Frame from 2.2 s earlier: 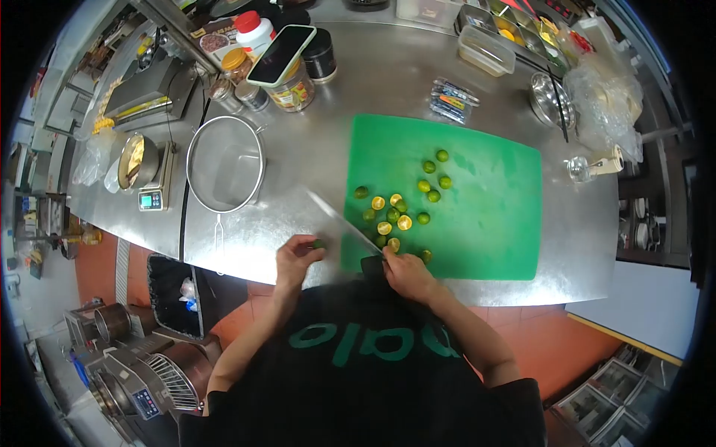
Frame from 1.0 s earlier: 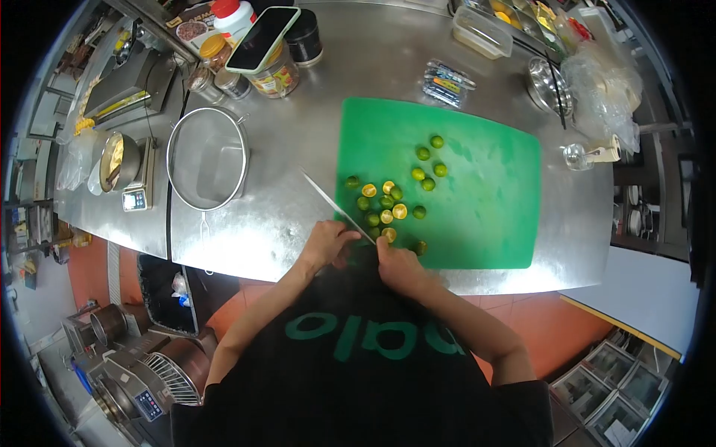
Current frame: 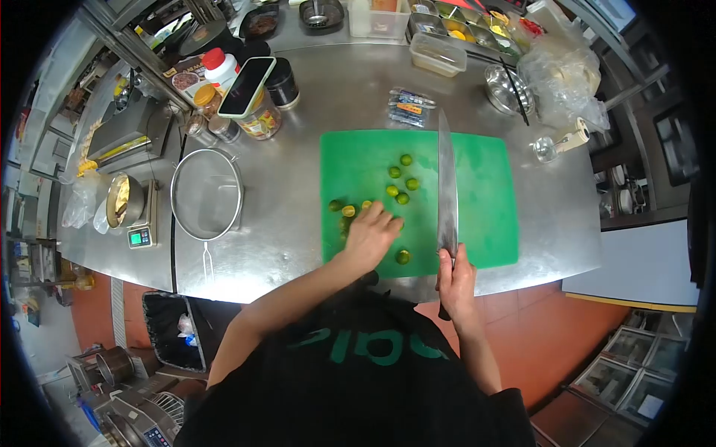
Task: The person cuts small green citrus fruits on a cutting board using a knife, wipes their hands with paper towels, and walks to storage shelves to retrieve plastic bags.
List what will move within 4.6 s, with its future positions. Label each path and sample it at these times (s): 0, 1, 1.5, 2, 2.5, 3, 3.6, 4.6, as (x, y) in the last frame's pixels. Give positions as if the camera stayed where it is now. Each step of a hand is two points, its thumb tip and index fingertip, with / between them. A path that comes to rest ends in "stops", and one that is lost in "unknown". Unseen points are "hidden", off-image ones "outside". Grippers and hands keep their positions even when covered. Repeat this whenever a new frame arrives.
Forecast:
large kitchen knife: (447, 212) (340, 247) (326, 243) (426, 200) (330, 248) (343, 245) (326, 239) (422, 201)
small yellow-green lime: (392, 190) (392, 190) (392, 190) (392, 191) (280, 253) hidden hidden hidden
small green lime: (394, 172) (394, 172) (394, 172) (394, 172) (394, 172) (394, 172) (394, 172) (375, 171)
left hand: (401, 234)/(395, 225) (342, 256)/(329, 267) (343, 258)/(330, 261) (384, 204)/(384, 195) (281, 250)/(275, 245) (338, 255)/(330, 263) (337, 255)/(331, 261) (375, 185)/(375, 174)
right hand: (442, 254)/(447, 258) (377, 286)/(386, 278) (360, 274)/(360, 265) (429, 243)/(434, 250) (368, 272)/(371, 265) (379, 284)/(386, 275) (360, 275)/(362, 263) (417, 256)/(417, 254)

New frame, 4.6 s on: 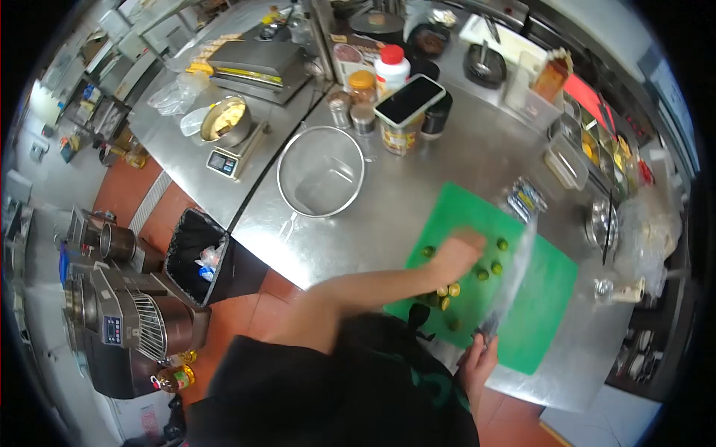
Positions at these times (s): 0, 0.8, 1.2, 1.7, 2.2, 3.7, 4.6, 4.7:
large kitchen knife: (507, 293) (411, 291) (405, 287) (408, 275) (517, 300) (413, 284) (525, 303) (524, 310)
left hand: (475, 257)/(480, 248) (405, 301)/(391, 304) (409, 302)/(394, 306) (412, 304)/(400, 302) (488, 286)/(491, 275) (412, 293)/(398, 297) (501, 274)/(510, 255) (505, 268)/(519, 256)
right hand: (478, 334)/(477, 332) (422, 339)/(431, 334) (420, 337)/(428, 330) (422, 319)/(427, 311) (495, 338)/(496, 342) (429, 334)/(434, 328) (496, 342)/(498, 343) (495, 346)/(497, 348)

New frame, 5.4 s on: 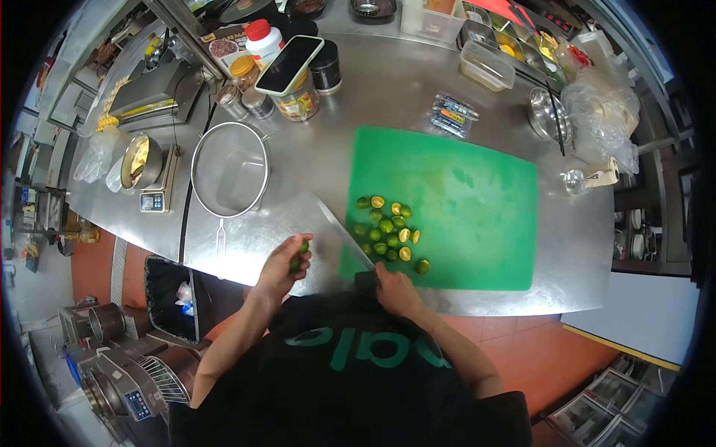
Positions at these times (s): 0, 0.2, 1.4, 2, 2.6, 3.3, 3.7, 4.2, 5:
large kitchen knife: (354, 246) (373, 233) (362, 235) (367, 233) (362, 237) (355, 238) (354, 234) (402, 216) (404, 231)
small green lime: (303, 247) (337, 257) hidden hidden hidden hidden hidden hidden hidden
small green lime: (295, 263) (330, 268) hidden hidden hidden hidden hidden hidden hidden
left hand: (299, 232)/(311, 238) (339, 241)/(344, 239) (360, 244)/(352, 253) (367, 247)/(351, 248) (360, 252)/(347, 247) (362, 252)/(353, 251) (365, 253)/(353, 251) (357, 259)/(349, 257) outside
right hand: (376, 280)/(381, 274) (382, 274)/(392, 265) (394, 280)/(399, 273) (378, 265)/(387, 260) (383, 279)/(393, 270) (389, 281)/(390, 275) (375, 268)/(379, 260) (407, 262)/(405, 266) (369, 285)/(375, 281)

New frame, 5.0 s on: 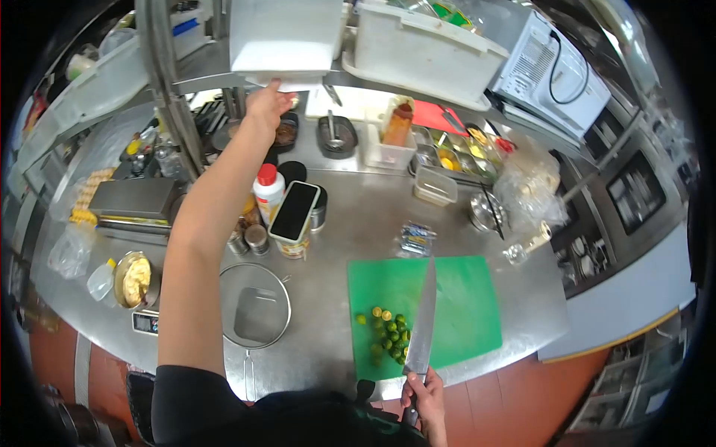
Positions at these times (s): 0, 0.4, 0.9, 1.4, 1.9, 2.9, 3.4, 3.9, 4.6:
large kitchen knife: (422, 335) (404, 331) (373, 343) (364, 325) (343, 330) (435, 290) stops
white paper towel: (285, 83) (290, 217) (380, 338) (391, 350) (363, 369) (150, 434) hidden hidden hidden
left hand: (280, 78)/(280, 84) (257, 217)/(257, 216) (342, 327)/(365, 315) (374, 347)/(383, 348) (362, 373)/(358, 364) (152, 432)/(154, 430) (126, 383)/(125, 390) (158, 369)/(158, 369) (169, 385)/(171, 385)
right hand: (411, 373)/(410, 371) (404, 375)/(400, 366) (387, 406)/(374, 408) (388, 396)/(386, 407) (390, 402)/(394, 403) (455, 323)/(466, 312) (412, 274)/(422, 271) outside unknown

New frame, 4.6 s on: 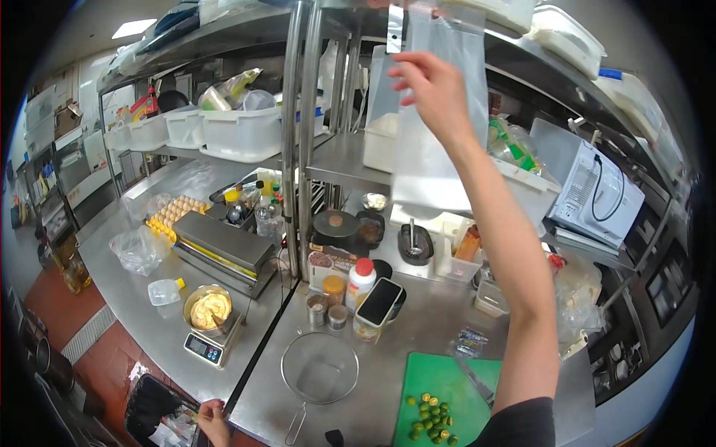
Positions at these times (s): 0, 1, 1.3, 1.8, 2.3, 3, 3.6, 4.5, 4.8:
left hand: (217, 404)/(219, 405) (189, 424)/(192, 425) outside unknown
right hand: (394, 78)/(400, 57) (226, 66)/(231, 57) (78, 302)/(74, 277) (201, 437)/(210, 440) outside (88, 325)/(90, 330) (58, 265)/(60, 266) (49, 252)/(50, 253) (31, 234)/(32, 234)

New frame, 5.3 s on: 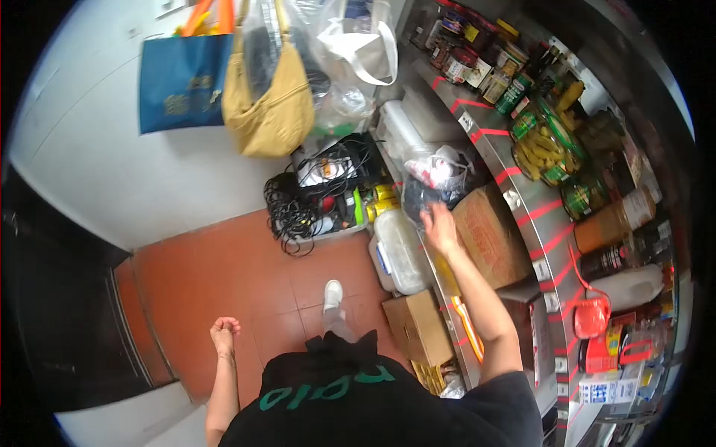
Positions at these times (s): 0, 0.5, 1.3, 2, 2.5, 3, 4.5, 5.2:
white plastic bag with red print: (431, 171) (432, 180) (416, 152) (404, 166) (394, 170) (394, 174) (397, 171) (431, 179)
clear plastic bag with dark contents: (431, 190) (431, 190) (431, 190) (441, 183) (436, 178) (440, 199) (443, 177) (441, 175)
left hand: (228, 319)/(235, 321) (252, 256)/(256, 254) (406, 154)/(397, 162) (388, 166)/(393, 171) (377, 170)/(380, 175) (377, 175)/(379, 177) (382, 170)/(381, 177) (420, 193)/(422, 181)
right hand: (424, 213)/(429, 204) (443, 179)/(445, 182) (413, 146)/(409, 156) (438, 177)/(441, 177) (422, 168)/(422, 171) (415, 184)/(416, 188) (421, 164)/(426, 170) (476, 179)/(472, 178)

